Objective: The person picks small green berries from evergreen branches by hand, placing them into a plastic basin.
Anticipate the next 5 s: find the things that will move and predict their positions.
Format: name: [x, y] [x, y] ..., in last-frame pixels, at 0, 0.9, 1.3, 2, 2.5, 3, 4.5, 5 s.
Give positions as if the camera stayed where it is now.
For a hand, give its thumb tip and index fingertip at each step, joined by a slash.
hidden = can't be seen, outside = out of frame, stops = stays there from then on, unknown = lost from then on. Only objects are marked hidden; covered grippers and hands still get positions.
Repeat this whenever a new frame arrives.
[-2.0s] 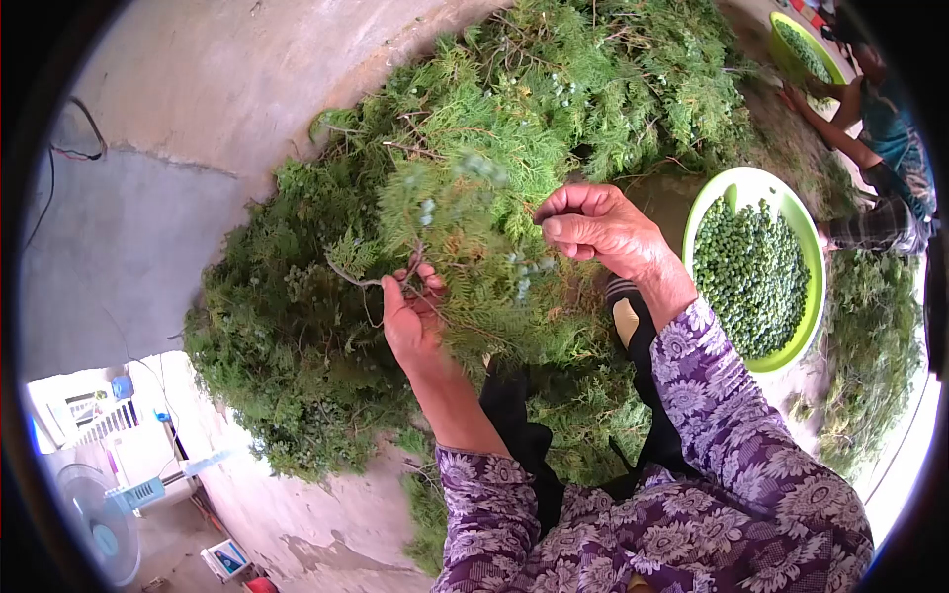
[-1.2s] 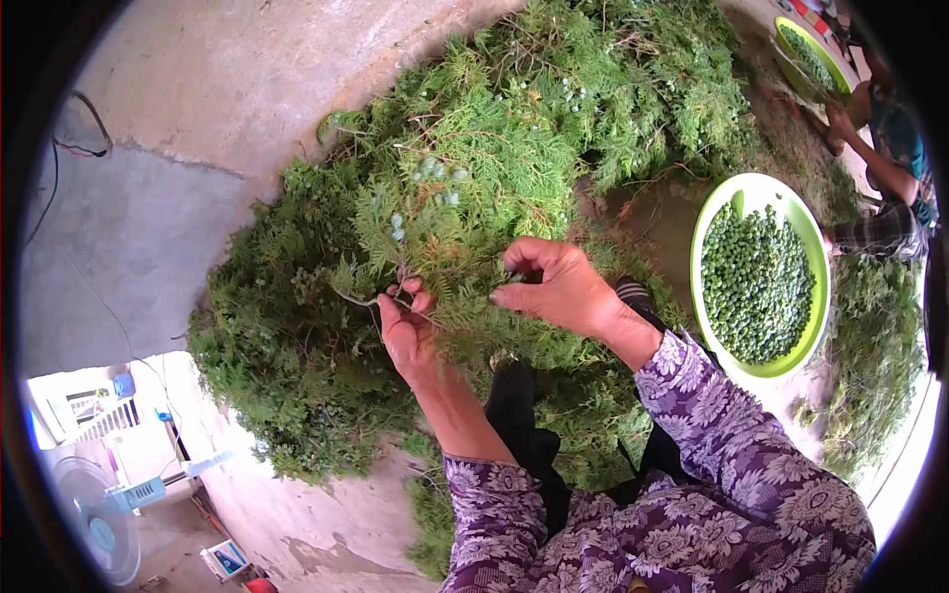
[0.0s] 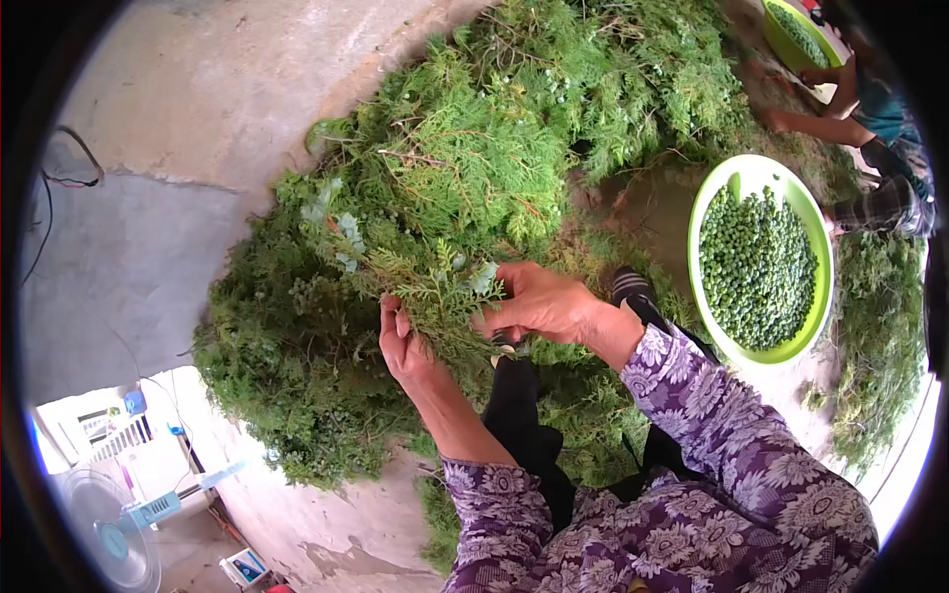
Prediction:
evergreen branch with berries: [412, 282] [364, 318] [378, 308] [380, 308] [368, 318] [375, 297] [364, 305] [363, 306]
handful of green berries: hidden [517, 331] hidden hidden hidden hidden [520, 300] hidden
left hand: [391, 297]/[391, 303] [374, 346]/[375, 329] [402, 325]/[399, 310] [371, 324]/[381, 318] [362, 328]/[362, 336] [356, 322]/[358, 329] [329, 337]/[344, 330] [330, 333]/[343, 334]
right hand: [474, 321]/[467, 298] [499, 324]/[499, 333] [465, 341]/[458, 319] [474, 332]/[474, 336] [479, 369]/[473, 355] [491, 315]/[504, 328] [508, 295]/[508, 300] [754, 187]/[747, 189]

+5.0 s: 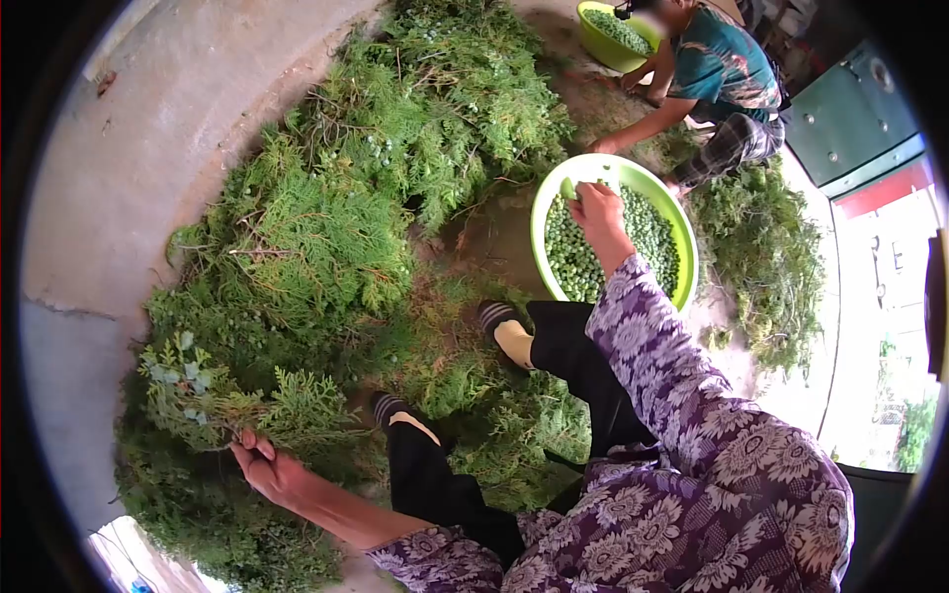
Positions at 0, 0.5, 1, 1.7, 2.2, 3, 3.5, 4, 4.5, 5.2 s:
evergreen branch with berries: [249, 408] [256, 401] [318, 326] [328, 295] [295, 358] [277, 385] [278, 385] [277, 396] [278, 395] [277, 408]
handful of green berries: hidden hidden hidden hidden hidden hidden [362, 313] [369, 331] [377, 350] [386, 354]
left hand: [228, 442]/[239, 439] [231, 430]/[242, 423] [271, 367]/[290, 368] [359, 311]/[306, 300] [293, 371]/[284, 335] [262, 361]/[264, 347] [261, 358]/[270, 340] [267, 383]/[255, 368] [267, 378]/[260, 358] [261, 383]/[266, 375]
right hand: [579, 182]/[573, 186] [575, 194]/[575, 198] [350, 315]/[350, 285] [344, 306]/[344, 286] [368, 410]/[306, 379] [365, 312]/[366, 312] [354, 331]/[363, 306] [351, 330]/[350, 328] [351, 332]/[352, 345] [371, 347]/[368, 349]

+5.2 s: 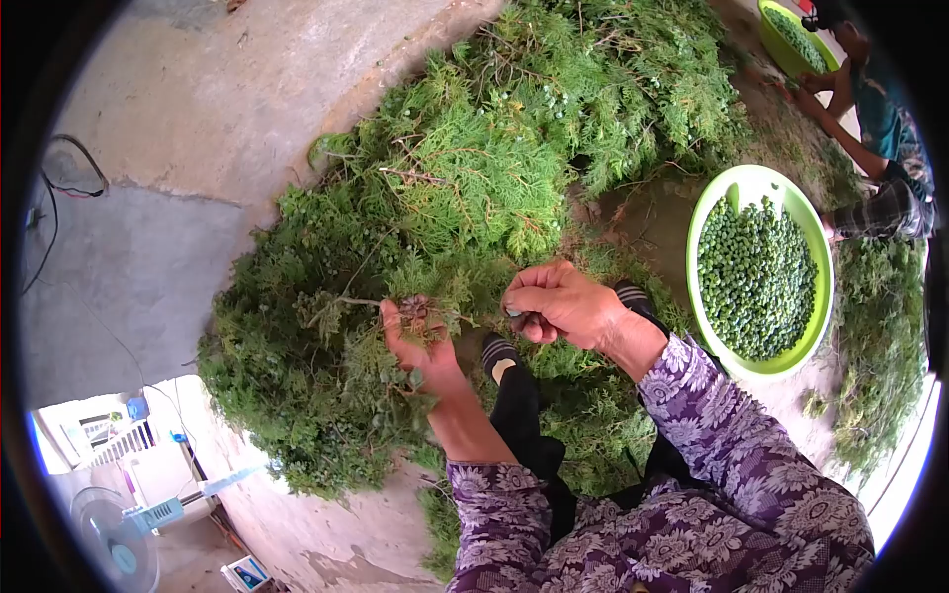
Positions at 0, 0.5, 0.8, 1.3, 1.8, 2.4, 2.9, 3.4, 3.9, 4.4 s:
evergreen branch with berries: [394, 334] [412, 319] [384, 334] [411, 293] [450, 286] [456, 277] [454, 280] [457, 283] stops
handful of green berries: [523, 319] [517, 335] [513, 346] hidden hidden hidden [537, 294] [541, 259] [528, 263] [539, 244]
left hand: [386, 306]/[393, 300] [410, 298]/[417, 284] [385, 301]/[393, 287] [399, 297]/[408, 283] [461, 295]/[444, 282] [468, 298]/[446, 283] [456, 299]/[442, 290] [454, 304]/[435, 298] stops
right hand: [511, 309]/[507, 308] [487, 302]/[482, 300] [495, 335]/[483, 333] [508, 275]/[502, 276] [492, 310]/[494, 301] [505, 280]/[495, 264] [515, 279]/[510, 276] [516, 272]/[511, 256] [519, 274]/[522, 250] [544, 228]/[549, 242]

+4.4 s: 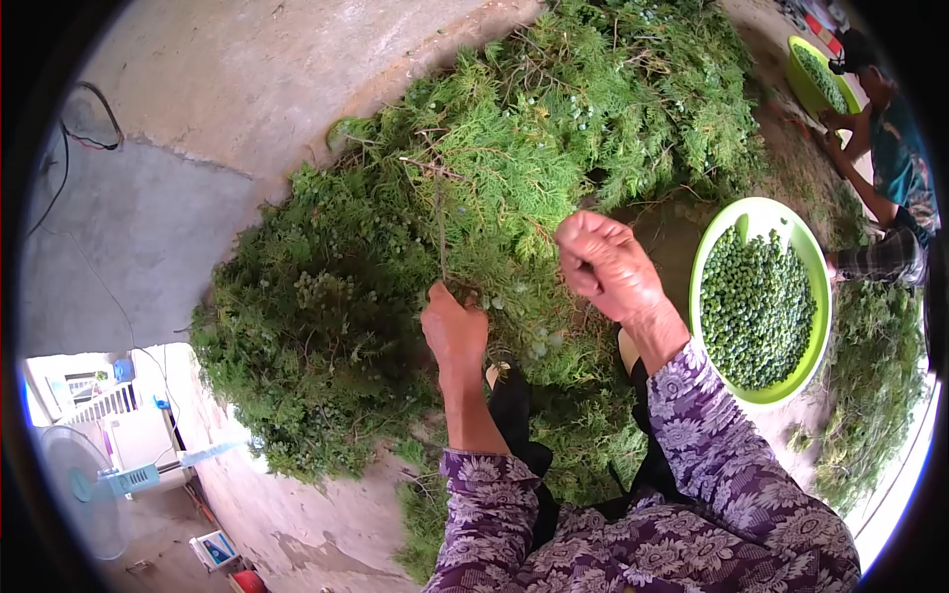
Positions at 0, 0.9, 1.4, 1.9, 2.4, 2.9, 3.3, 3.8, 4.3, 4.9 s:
evergreen branch with berries: [474, 282] [519, 273] [520, 273] [492, 281] [448, 278] [406, 297] [406, 302] [441, 279] [468, 278] [517, 264]
handful of green berries: [557, 250] [577, 223] [602, 243] [674, 215] hidden hidden hidden hidden hidden hidden
left hand: [466, 303]/[451, 294] [503, 306]/[481, 282] [496, 306]/[480, 282] [468, 300]/[462, 288] [437, 284]/[439, 283] [407, 307]/[409, 297] [407, 297]/[413, 287] [462, 283]/[456, 275] [476, 277]/[474, 265] [488, 281]/[452, 271]
right hand: [567, 234]/[570, 249] [551, 229]/[563, 219] [580, 219]/[593, 223] [683, 196]/[682, 195] [763, 265]/[768, 255] [751, 265]/[752, 260] [679, 231]/[681, 220] [501, 326]/[483, 299] [515, 320]/[501, 288] [549, 275]/[534, 274]

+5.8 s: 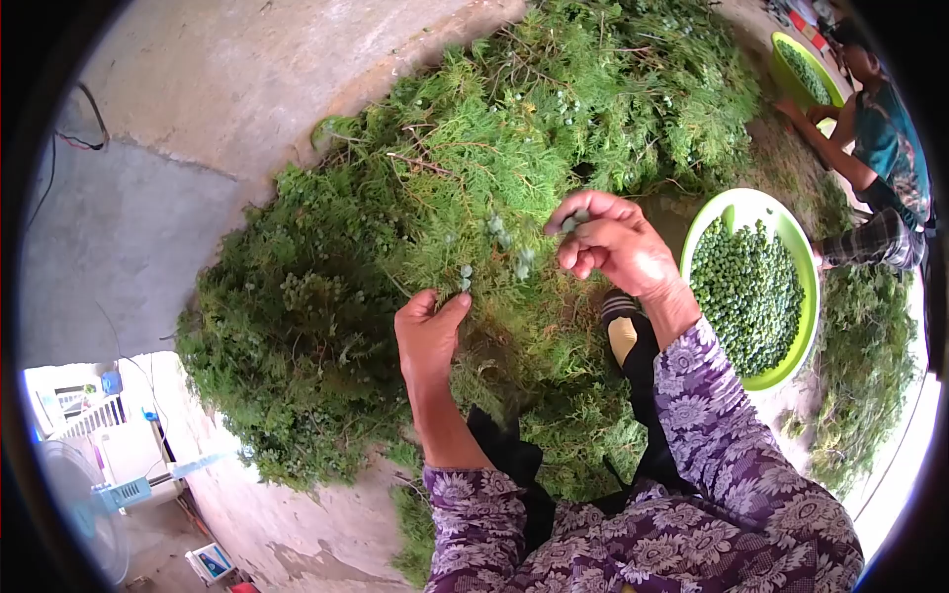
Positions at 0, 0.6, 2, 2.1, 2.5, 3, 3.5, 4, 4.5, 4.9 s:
evergreen branch with berries: [477, 282] [481, 291] [484, 288] [485, 288] [502, 289] [496, 289] [498, 294] [480, 280] [480, 277] [488, 280]
handful of green berries: [574, 222] hidden [564, 258] [568, 248] [564, 258] [560, 269] [548, 266] [598, 223] [562, 231] [554, 240]
left hand: [464, 298]/[456, 299] [481, 297]/[473, 296] [482, 303]/[459, 315] [484, 302]/[459, 315] [492, 304]/[473, 310] [491, 303]/[482, 294] [499, 306]/[482, 307] [469, 299]/[457, 303] [471, 293]/[463, 300] [477, 295]/[467, 306]
right hand: [576, 228]/[561, 227] [503, 294]/[508, 256] [558, 229]/[544, 246] [561, 224]/[553, 231] [549, 255]/[540, 246] [549, 293]/[531, 270] [544, 275]/[545, 264] [591, 201]/[572, 195] [534, 251]/[547, 231] [530, 257]/[545, 230]

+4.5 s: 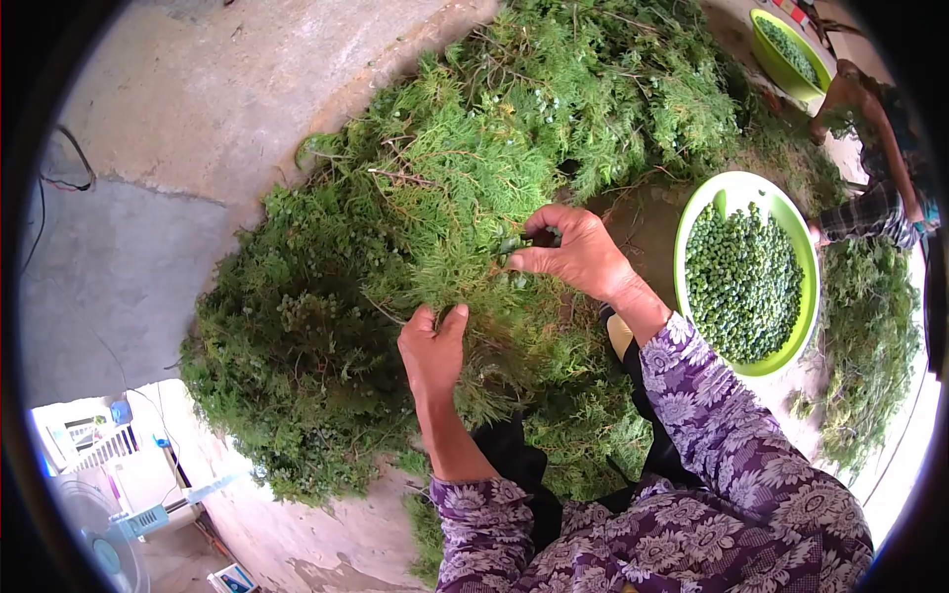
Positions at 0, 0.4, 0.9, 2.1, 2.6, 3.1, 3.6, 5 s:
evergreen branch with berries: [467, 289] [475, 292] [476, 295] [467, 289] [456, 290] [447, 295] [451, 293] [483, 296]
handful of green berries: [544, 237] [536, 248] hidden hidden [554, 256] [541, 261] [524, 296] [574, 246]
left hand: [459, 306]/[452, 313] [465, 308]/[457, 319] [465, 314]/[461, 319] [456, 309]/[453, 301] [444, 310]/[438, 315] [434, 309]/[430, 306] [448, 307]/[441, 303] [479, 315]/[472, 302]
right hand: [517, 260]/[529, 238] [512, 268]/[527, 238] [551, 210]/[554, 198] [526, 244]/[523, 235] [548, 236]/[552, 237] [521, 258]/[513, 245] [500, 282]/[508, 292] [564, 216]/[548, 225]

